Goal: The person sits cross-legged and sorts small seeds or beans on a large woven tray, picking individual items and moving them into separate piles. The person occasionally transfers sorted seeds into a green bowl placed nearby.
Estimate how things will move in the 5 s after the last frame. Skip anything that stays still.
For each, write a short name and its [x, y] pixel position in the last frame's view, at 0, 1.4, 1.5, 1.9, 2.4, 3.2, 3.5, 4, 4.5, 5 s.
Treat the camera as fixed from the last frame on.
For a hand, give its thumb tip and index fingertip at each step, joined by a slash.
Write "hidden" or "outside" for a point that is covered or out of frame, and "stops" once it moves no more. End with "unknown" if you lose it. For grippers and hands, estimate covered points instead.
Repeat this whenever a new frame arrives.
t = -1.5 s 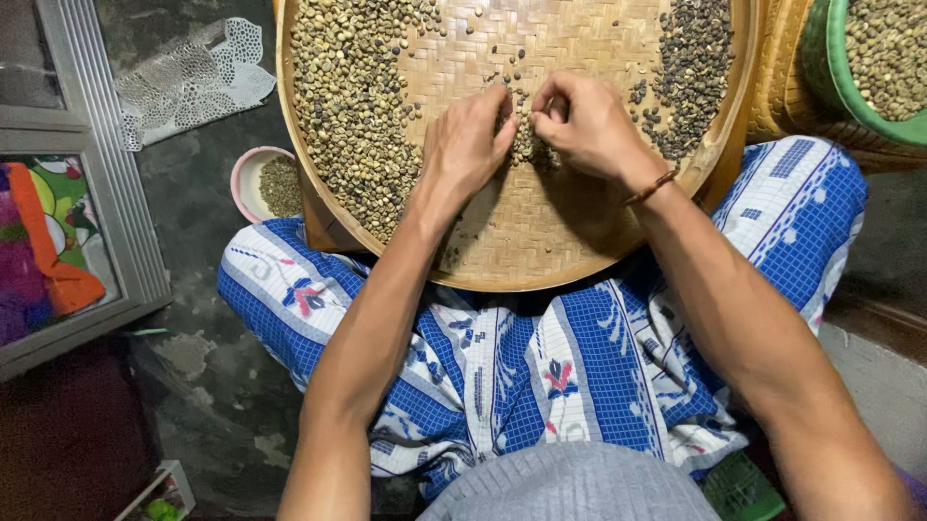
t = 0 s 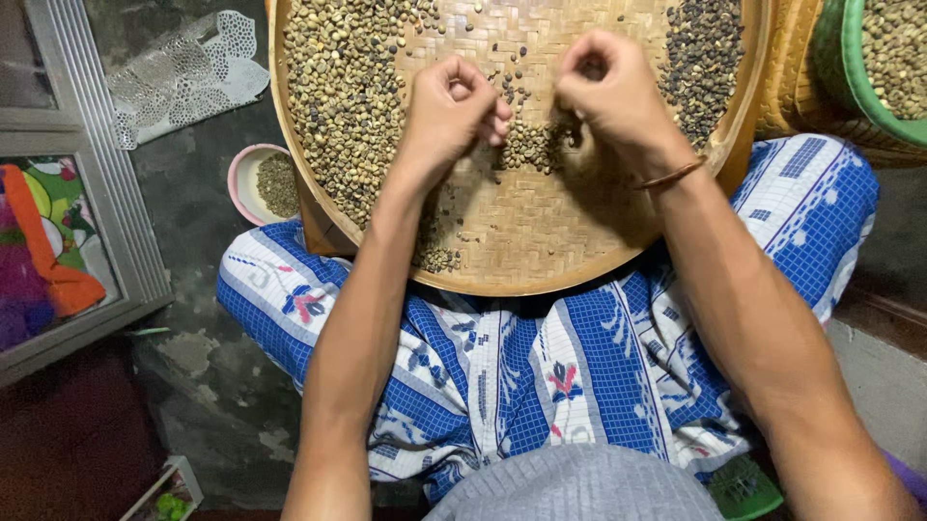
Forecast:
handful of pale coffee beans: [461, 91] [489, 90] [497, 94] hidden hidden hidden hidden hidden [517, 117] [532, 143]
handful of pale coffee beans: [591, 68] [578, 105] [605, 81] hidden hidden hidden hidden hidden hidden hidden
left hand: [489, 95]/[487, 95] [519, 88]/[514, 91] [520, 88]/[516, 93] [527, 111]/[527, 113] [529, 122]/[531, 119] [540, 155]/[537, 141] [507, 116]/[504, 115] [533, 131]/[538, 130] [542, 109]/[538, 118] [538, 158]/[539, 149]
right hand: [563, 84]/[563, 74] [562, 110]/[567, 106] [573, 87]/[580, 79] [559, 133]/[561, 125] [588, 93]/[596, 82] [578, 114]/[580, 109] [587, 130]/[582, 124] [586, 114]/[586, 118] [581, 164]/[585, 154] [591, 128]/[591, 126]

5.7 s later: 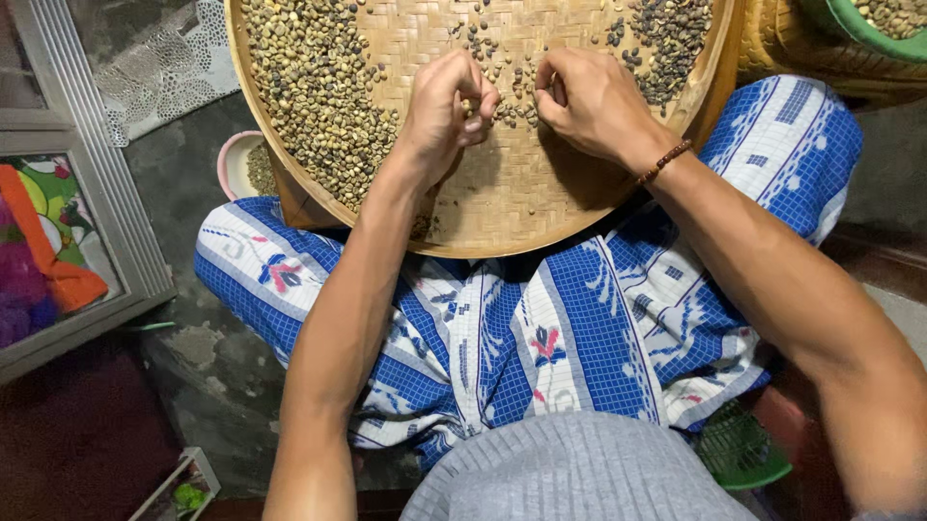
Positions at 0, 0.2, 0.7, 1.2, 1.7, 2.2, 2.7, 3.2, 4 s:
handful of pale coffee beans: [466, 106] [469, 105] [481, 104] [492, 104] [502, 104] hidden hidden hidden hidden
left hand: [477, 76]/[471, 88] [483, 75]/[470, 85] [518, 118]/[515, 109] [514, 98]/[516, 97] [517, 106]/[506, 100] [495, 77]/[493, 85] [508, 111]/[508, 109] [479, 72]/[477, 74] [515, 93]/[507, 101]
right hand: [547, 92]/[556, 89] [552, 91]/[559, 87] [560, 75]/[562, 65] [551, 101]/[556, 96] [581, 46]/[582, 48] [541, 126]/[545, 122] [549, 117]/[550, 114] [557, 89]/[555, 83] [555, 88]/[552, 79]

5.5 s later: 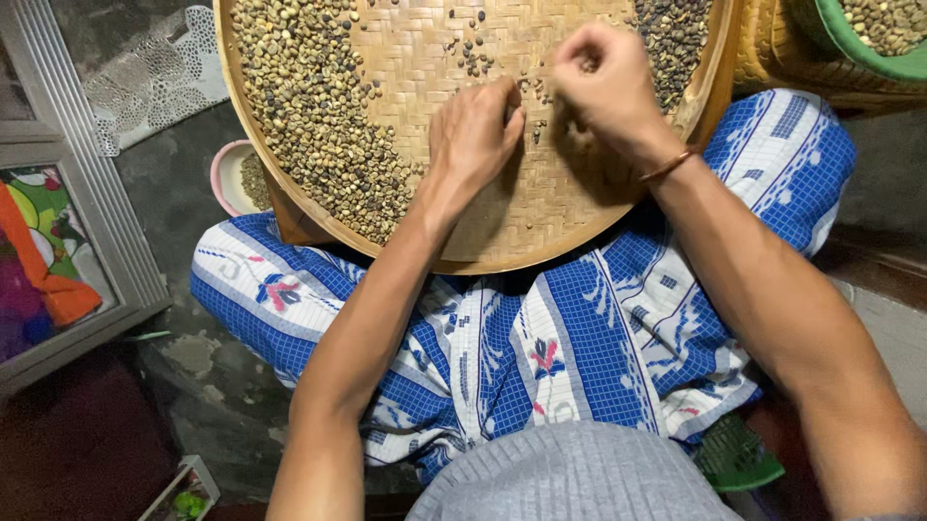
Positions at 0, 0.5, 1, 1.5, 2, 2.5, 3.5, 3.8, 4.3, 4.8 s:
handful of pale coffee beans: hidden [470, 87] [464, 81] [458, 74] [463, 73] [468, 71] hidden hidden [441, 91] [522, 79]
handful of pale coffee beans: [587, 62] [587, 57] [587, 52] [588, 58] [588, 63] [589, 64] [591, 67] [588, 74] [585, 84] [581, 94]
left hand: [509, 105]/[507, 112] [474, 60]/[478, 72] [504, 80]/[495, 75] [456, 40]/[470, 59] [487, 78]/[487, 79] [497, 57]/[499, 62] [474, 92]/[476, 91] [483, 85]/[482, 84] [451, 58]/[457, 65] [486, 100]/[485, 104]
right hand: [561, 64]/[556, 61] [544, 80]/[542, 75] [593, 33]/[590, 28] [539, 72]/[545, 72] [585, 35]/[590, 39] [551, 81]/[558, 83] [571, 37]/[579, 44] [526, 75]/[526, 71] [516, 96]/[516, 94] [557, 75]/[560, 78]

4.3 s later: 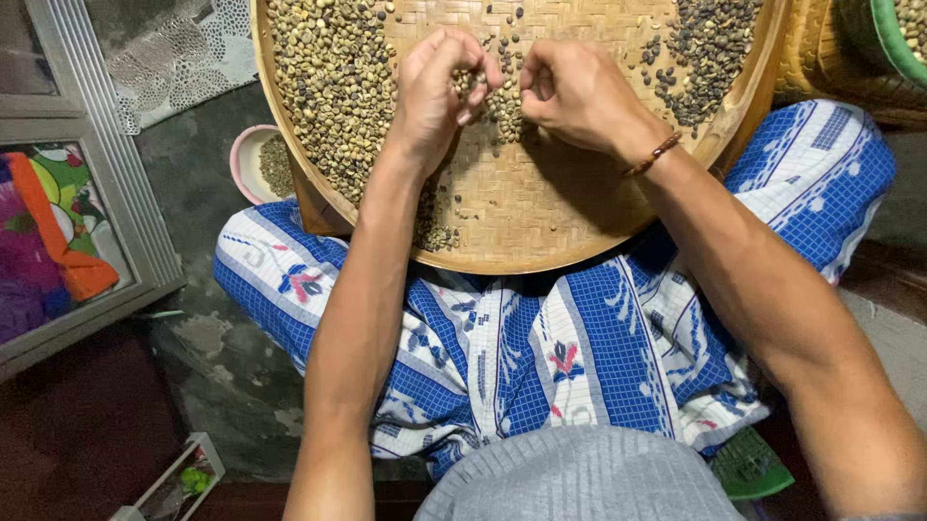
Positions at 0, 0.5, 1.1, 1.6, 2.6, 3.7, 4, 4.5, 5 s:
handful of pale coffee beans: [463, 84] [548, 76] [677, 65] hidden hidden hidden hidden hidden hidden
handful of pale coffee beans: [611, 84] [606, 94] [838, 90] hidden hidden hidden hidden hidden hidden
handful of pale coffee beans: hidden hidden hidden hidden hidden [566, 81] [559, 87] [548, 97] [558, 93]
left hand: [476, 51]/[481, 59] [507, 95]/[505, 98] [705, 10]/[708, 36] outside [485, 88]/[483, 84] [480, 112]/[475, 110] [488, 129]/[487, 122] [466, 93]/[476, 100] [494, 122]/[491, 118]
right hand: [538, 93]/[538, 90] [583, 73]/[586, 76] [782, 99]/[803, 122] outside [506, 176]/[500, 107] [542, 82]/[544, 80] [536, 94]/[536, 90] [529, 96]/[531, 93] [528, 106]/[530, 100]

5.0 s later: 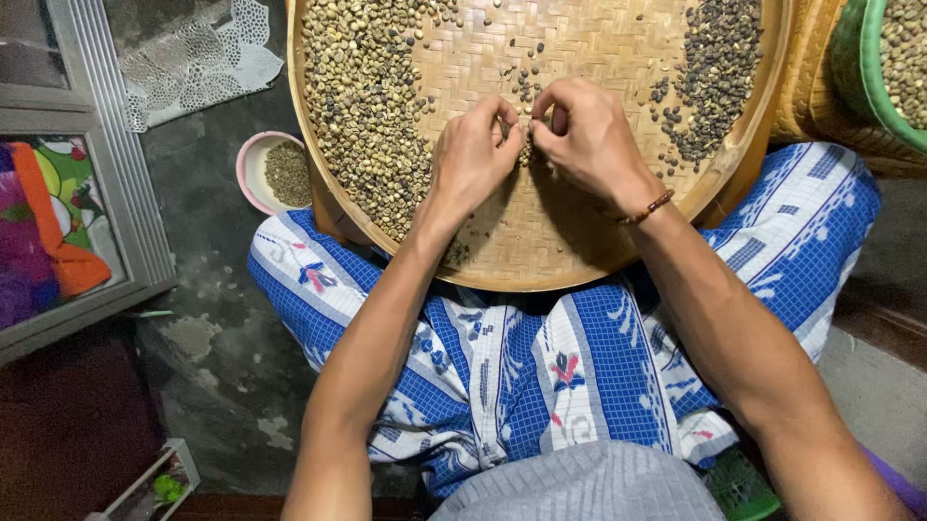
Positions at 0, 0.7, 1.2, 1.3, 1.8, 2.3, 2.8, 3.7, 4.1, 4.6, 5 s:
handful of pale coffee beans: hidden hidden [492, 113] [491, 116] [484, 132] hidden hidden [468, 122] [479, 122] [491, 121] [501, 120]
handful of pale coffee beans: [570, 111] [586, 106] hidden hidden hidden [589, 90] hidden hidden [565, 107] [578, 112] [588, 117]
left hand: [508, 134]/[505, 131] [506, 119]/[505, 110] [511, 114]/[512, 106] [516, 119]/[517, 110] [489, 98]/[492, 106] [511, 148]/[503, 143] [501, 136]/[495, 129] [492, 121]/[490, 112] [498, 133]/[501, 125] [481, 106]/[479, 109] [505, 119]/[509, 113]
right hand: [541, 121]/[544, 116] [558, 108]/[556, 105] [547, 117]/[555, 109] [545, 116]/[555, 111] [542, 108]/[544, 97] [565, 85]/[564, 86] [547, 134]/[550, 128] [529, 122]/[537, 120] [540, 110]/[542, 105] [523, 132]/[532, 124] [577, 96]/[576, 89]

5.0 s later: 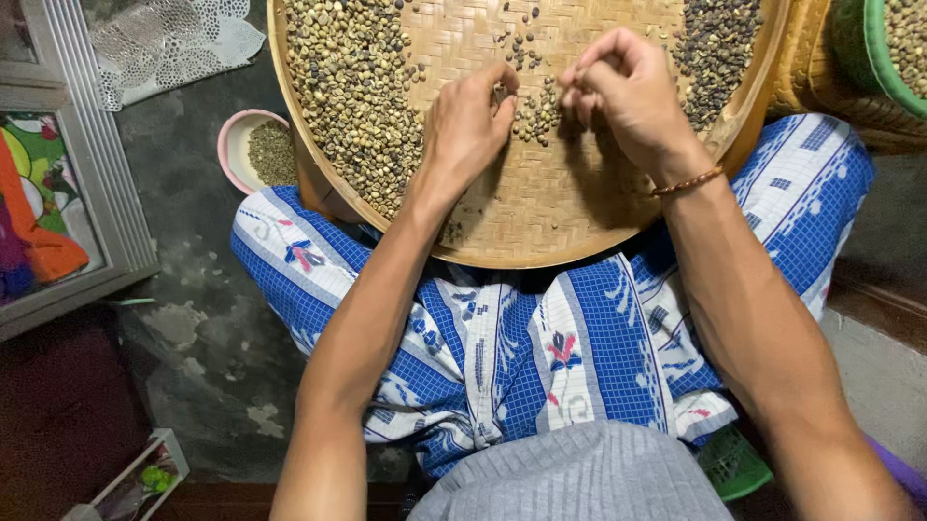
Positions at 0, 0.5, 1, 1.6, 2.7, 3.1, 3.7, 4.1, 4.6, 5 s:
handful of pale coffee beans: [498, 95] hidden hidden hidden [748, 50] hidden hidden hidden hidden hidden
handful of pale coffee beans: [591, 90] [594, 93] [596, 97] hidden [922, 69] hidden hidden hidden hidden hidden
left hand: [502, 94]/[506, 88] [496, 87]/[499, 92] [505, 128]/[507, 127] [515, 128]/[503, 127] outside/[758, 48] outside [690, 11]/[683, 14] [549, 129]/[539, 121] [551, 134]/[543, 124] [542, 133]/[535, 122]
right hand: [579, 68]/[579, 60] [538, 136]/[542, 129] [569, 106]/[568, 103] [541, 143]/[554, 133] [863, 59]/[859, 91] outside [714, 68]/[714, 61] [601, 123]/[610, 116] [601, 92]/[612, 87] [568, 129]/[572, 118]

